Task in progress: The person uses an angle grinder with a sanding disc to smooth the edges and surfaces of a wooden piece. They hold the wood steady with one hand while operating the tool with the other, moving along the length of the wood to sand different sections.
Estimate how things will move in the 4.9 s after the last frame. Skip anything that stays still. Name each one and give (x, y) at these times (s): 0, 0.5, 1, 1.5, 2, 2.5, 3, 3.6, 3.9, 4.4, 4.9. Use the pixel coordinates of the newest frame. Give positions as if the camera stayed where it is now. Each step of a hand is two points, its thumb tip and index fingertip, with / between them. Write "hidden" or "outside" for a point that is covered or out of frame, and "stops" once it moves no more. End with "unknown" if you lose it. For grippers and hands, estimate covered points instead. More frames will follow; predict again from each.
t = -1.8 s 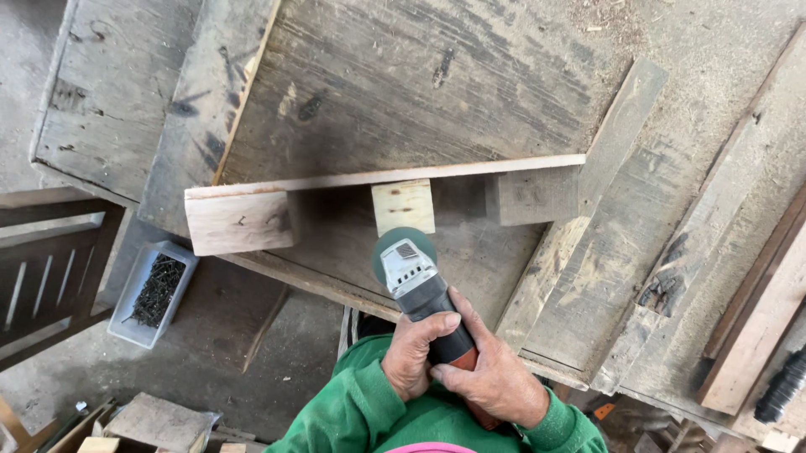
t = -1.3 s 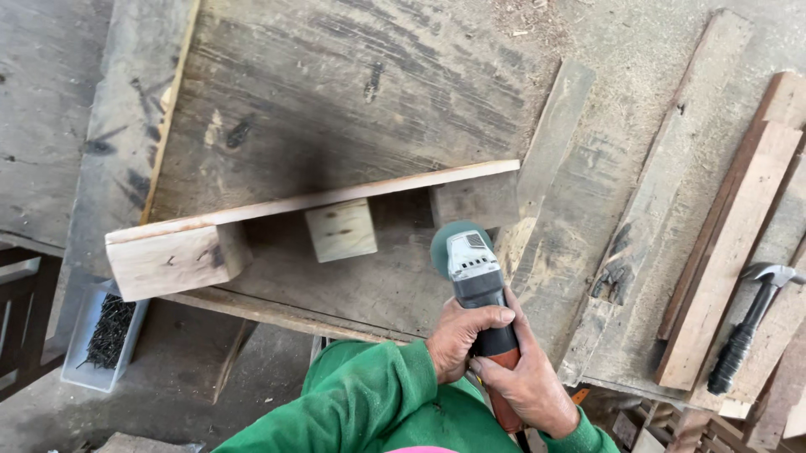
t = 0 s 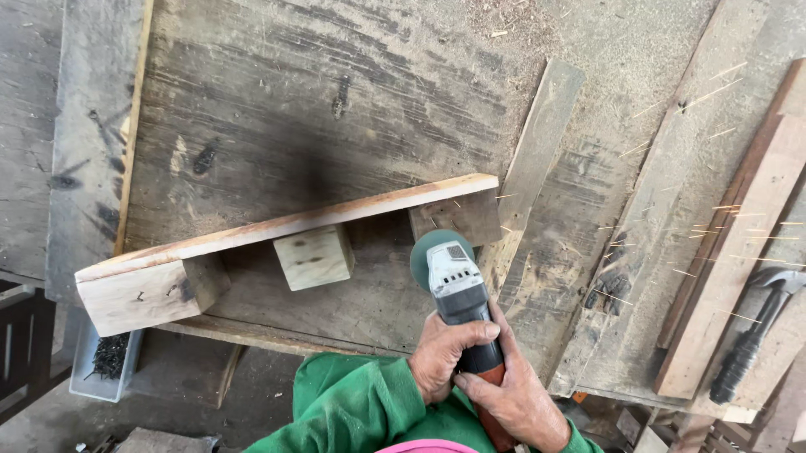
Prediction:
orange and black angle grinder: (466, 317) (466, 300) (455, 318) (478, 297) (514, 286) (493, 292) (513, 285) (521, 308) (519, 320) (522, 290) (526, 281)
left hand: (491, 322)/(491, 307) (487, 317)/(488, 302) (481, 314)/(481, 294) (500, 300)/(499, 285) (536, 291)/(532, 273) (516, 297)/(513, 285) (539, 290)/(536, 276) (544, 316)/(542, 300) (542, 328)/(539, 313) (545, 296)/(543, 284) (552, 290)/(551, 281)
right hand: (458, 374)/(491, 291) (460, 364)/(488, 287) (445, 366)/(477, 280) (469, 346)/(498, 271) (501, 335)/(537, 267) (485, 348)/(515, 276) (500, 335)/(536, 266) (508, 359)/(545, 289) (505, 370)/(541, 305) (512, 338)/(546, 274) (518, 332)/(549, 271)

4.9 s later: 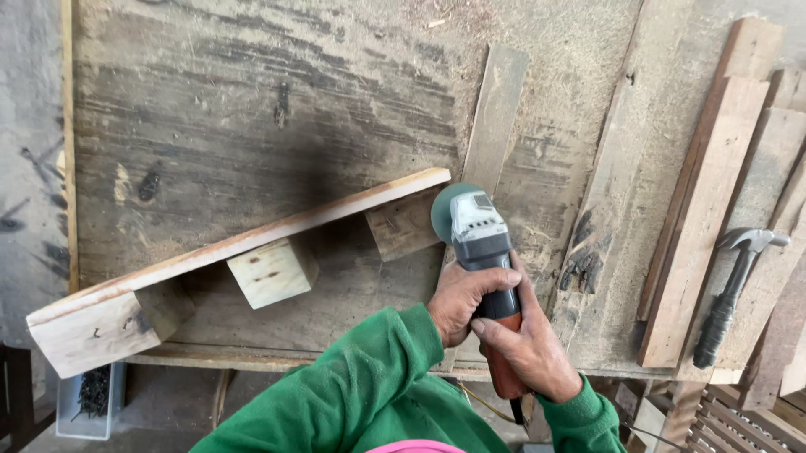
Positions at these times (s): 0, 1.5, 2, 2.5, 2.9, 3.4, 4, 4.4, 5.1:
orange and black angle grinder: (487, 276) (456, 308) (453, 335) (448, 316) (435, 312) (428, 330) (434, 349) (467, 339) (454, 341)
left hand: (511, 282)/(512, 272) (477, 314)/(478, 302) (475, 331)/(478, 312) (466, 334)/(470, 318) (450, 317)/(453, 302) (443, 334)/(449, 314) (449, 359)/(452, 334) (485, 353)/(486, 327) (475, 350)/(473, 326)
right hand: (484, 328)/(511, 262) (455, 365)/(481, 289) (444, 381)/(469, 300) (441, 379)/(471, 299) (426, 367)/(457, 286) (420, 386)/(447, 298) (433, 404)/(456, 319) (462, 389)/(489, 313) (454, 396)/(475, 308)

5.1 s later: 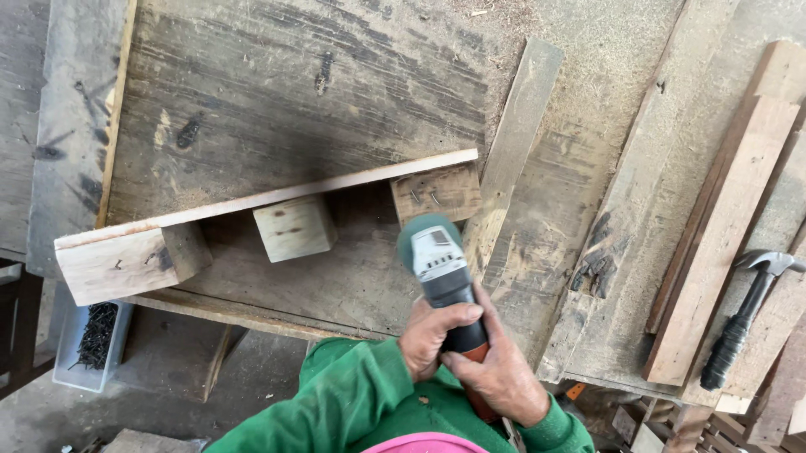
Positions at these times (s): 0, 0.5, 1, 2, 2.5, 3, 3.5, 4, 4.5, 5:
orange and black angle grinder: (453, 305) (462, 306) (450, 301) (498, 261) (480, 246) (448, 262) (436, 277) (438, 276) (477, 271) (458, 282)
left hand: (473, 311)/(473, 292) (483, 317)/(481, 299) (472, 306)/(466, 288) (524, 259)/(520, 251) (500, 246)/(498, 239) (467, 272)/(470, 261) (454, 265)/(458, 251) (457, 266)/(461, 253) (494, 274)/(497, 263) (478, 286)/(479, 278)
right hand: (448, 357)/(477, 277) (456, 358)/(486, 284) (447, 354)/(465, 280) (487, 306)/(512, 249) (475, 294)/(500, 233) (444, 322)/(471, 248) (427, 313)/(461, 235) (429, 314)/(461, 241) (467, 321)/(502, 250) (451, 337)/(480, 262)

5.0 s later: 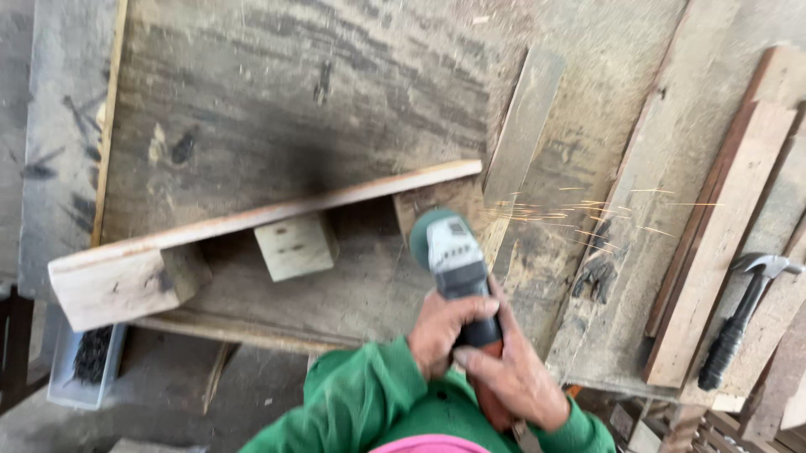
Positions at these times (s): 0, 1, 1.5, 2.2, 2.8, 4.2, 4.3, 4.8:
orange and black angle grinder: (469, 299) (457, 310) (447, 325) (518, 301) (489, 309) (468, 267) (486, 262) (490, 302)
left hand: (489, 306)/(490, 295) (478, 316)/(481, 303) (467, 333)/(466, 312) (542, 316)/(542, 301) (513, 319)/(508, 296) (488, 264)/(484, 254) (509, 262)/(505, 252) (510, 300)/(508, 284)
right hand: (462, 357)/(490, 279) (449, 365)/(474, 288) (446, 382)/(468, 296) (504, 351)/(540, 285) (485, 360)/(510, 281) (468, 323)/(491, 243) (482, 317)/(508, 237) (479, 352)/(513, 272)

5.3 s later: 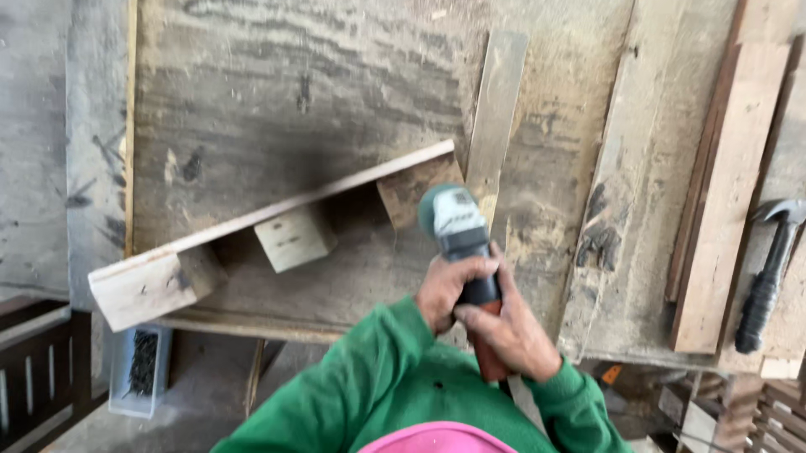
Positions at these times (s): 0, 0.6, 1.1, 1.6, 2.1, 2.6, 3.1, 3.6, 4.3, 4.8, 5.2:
orange and black angle grinder: (470, 267) (496, 312) (517, 353) (499, 375) (474, 395) (470, 391) (472, 424) outside outside outside outside
wooden plank with three blocks: (288, 228) (288, 228) (288, 228) (294, 255) (256, 186) (267, 193) (307, 231) (374, 254) (405, 262) (412, 261) (412, 261)
left hand: (490, 274)/(494, 269) (518, 313)/(521, 309) (537, 398)/(535, 363) (349, 305)/(304, 235) (251, 162)/(246, 139) (283, 185)/(264, 174) (313, 273)/(306, 213) (365, 302)/(421, 262) (486, 361)/(460, 351) (486, 352)/(462, 347) (489, 351)/(463, 347)
right hand: (466, 322)/(492, 260) (486, 358)/(507, 298) (492, 377)/(516, 344) (477, 387)/(496, 358) (452, 407)/(467, 376) (449, 404)/(464, 375) (454, 435)/(467, 406) outside outside outside/(424, 446) outside/(422, 444)

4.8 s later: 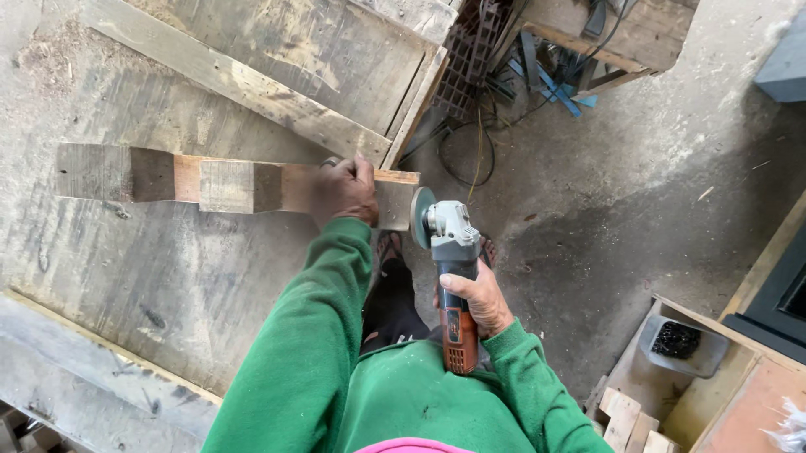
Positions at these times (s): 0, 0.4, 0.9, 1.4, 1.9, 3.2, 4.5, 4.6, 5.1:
left hand: (361, 154)/(362, 175) (364, 150)/(365, 173) (365, 143)/(367, 159) (365, 149)/(364, 165) (362, 154)/(359, 167) stops
right hand: (445, 279)/(446, 265) (443, 274)/(443, 265) (446, 288)/(445, 274) (446, 276)/(444, 271) (450, 267)/(447, 261) (448, 253)/(443, 257) (447, 263)/(444, 253) (445, 262)/(442, 254) (444, 254)/(444, 250)

